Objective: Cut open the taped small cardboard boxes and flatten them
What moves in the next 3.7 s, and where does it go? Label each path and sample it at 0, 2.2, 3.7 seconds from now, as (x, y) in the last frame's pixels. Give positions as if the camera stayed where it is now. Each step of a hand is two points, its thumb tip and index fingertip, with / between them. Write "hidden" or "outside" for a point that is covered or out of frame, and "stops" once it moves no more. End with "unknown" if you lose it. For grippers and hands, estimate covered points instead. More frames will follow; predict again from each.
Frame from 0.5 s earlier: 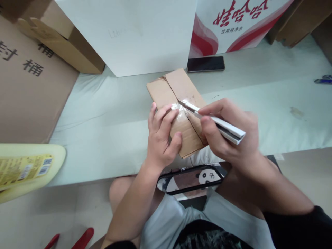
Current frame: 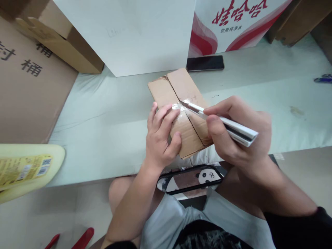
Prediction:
silver utility knife: (220, 123) hidden (205, 114)

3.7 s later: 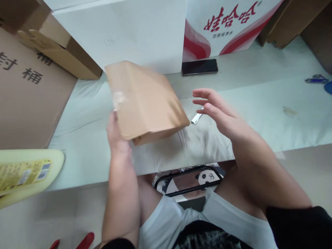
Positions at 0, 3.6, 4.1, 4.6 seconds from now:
small taped brown cardboard box: hidden (161, 119) (154, 119) (147, 118)
right hand: (203, 105)/(191, 94) (213, 93)/(210, 90) unknown

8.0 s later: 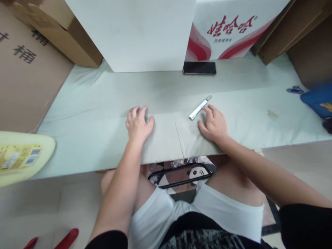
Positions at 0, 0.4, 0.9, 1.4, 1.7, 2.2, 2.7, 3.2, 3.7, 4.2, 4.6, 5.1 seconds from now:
small taped brown cardboard box: (65, 36) (65, 36) (65, 36) (65, 36) (65, 36) (65, 36) (65, 36) (74, 39) (85, 56) (117, 78) (135, 88) (127, 91)
left hand: (150, 118)/(147, 109) (157, 117)/(150, 108) (156, 117)/(151, 108) (156, 117)/(152, 108) (155, 118)/(151, 109) (154, 118)/(148, 109) (128, 100)/(127, 92) (61, 51)/(51, 33) (88, 69)/(90, 55) (159, 78)/(167, 79) (134, 70)/(137, 56) (116, 91)/(110, 87)
right hand: (199, 121)/(202, 108) (200, 120)/(201, 111) (200, 119)/(201, 112) (200, 119)/(200, 112) (200, 120)/(200, 112) (162, 114)/(162, 102) (154, 115)/(155, 109) (154, 115)/(155, 109) (154, 115)/(155, 109) (159, 113)/(159, 107) (154, 111)/(162, 94) (161, 111)/(164, 94)

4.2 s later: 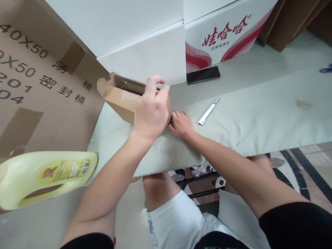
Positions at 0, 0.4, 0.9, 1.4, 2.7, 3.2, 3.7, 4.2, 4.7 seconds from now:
small taped brown cardboard box: (132, 102) (147, 105) (141, 109) (175, 116) (176, 116) (172, 116) (178, 117) (179, 124) (179, 124)
left hand: (161, 96)/(169, 94) (142, 96)/(142, 86) (133, 111)/(129, 109) (157, 126)/(159, 124) (169, 133)/(159, 110) (141, 122)/(147, 125) (170, 143)/(172, 143) (172, 97)/(174, 93) (176, 91)/(173, 100)
right hand: (170, 122)/(170, 116) (166, 121)/(171, 105) (171, 120)/(172, 105) (208, 99)/(200, 107) unknown

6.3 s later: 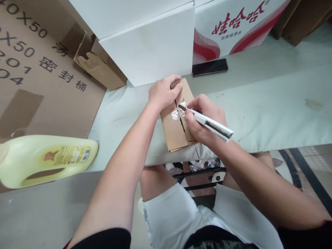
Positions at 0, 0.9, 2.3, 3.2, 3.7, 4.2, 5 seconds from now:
silver utility knife: (206, 122) (198, 126) (196, 129) (269, 139) (215, 112) (209, 104) hidden
small taped brown cardboard box: (179, 116) (179, 117) (180, 116) (182, 115) (174, 118) (167, 121) (181, 100)
right hand: (185, 112)/(189, 112) (182, 116)/(185, 114) (182, 120)/(183, 118) (212, 119)/(216, 123) (217, 110)/(210, 102) (209, 107)/(204, 104) (206, 113)/(211, 91)

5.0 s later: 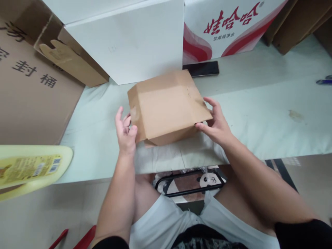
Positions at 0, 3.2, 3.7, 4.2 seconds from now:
small taped brown cardboard box: (167, 107) (182, 167) (155, 97) (155, 106)
right hand: (193, 125)/(201, 98) (203, 115)/(206, 120) (226, 100)/(207, 103) (203, 118)/(199, 114)

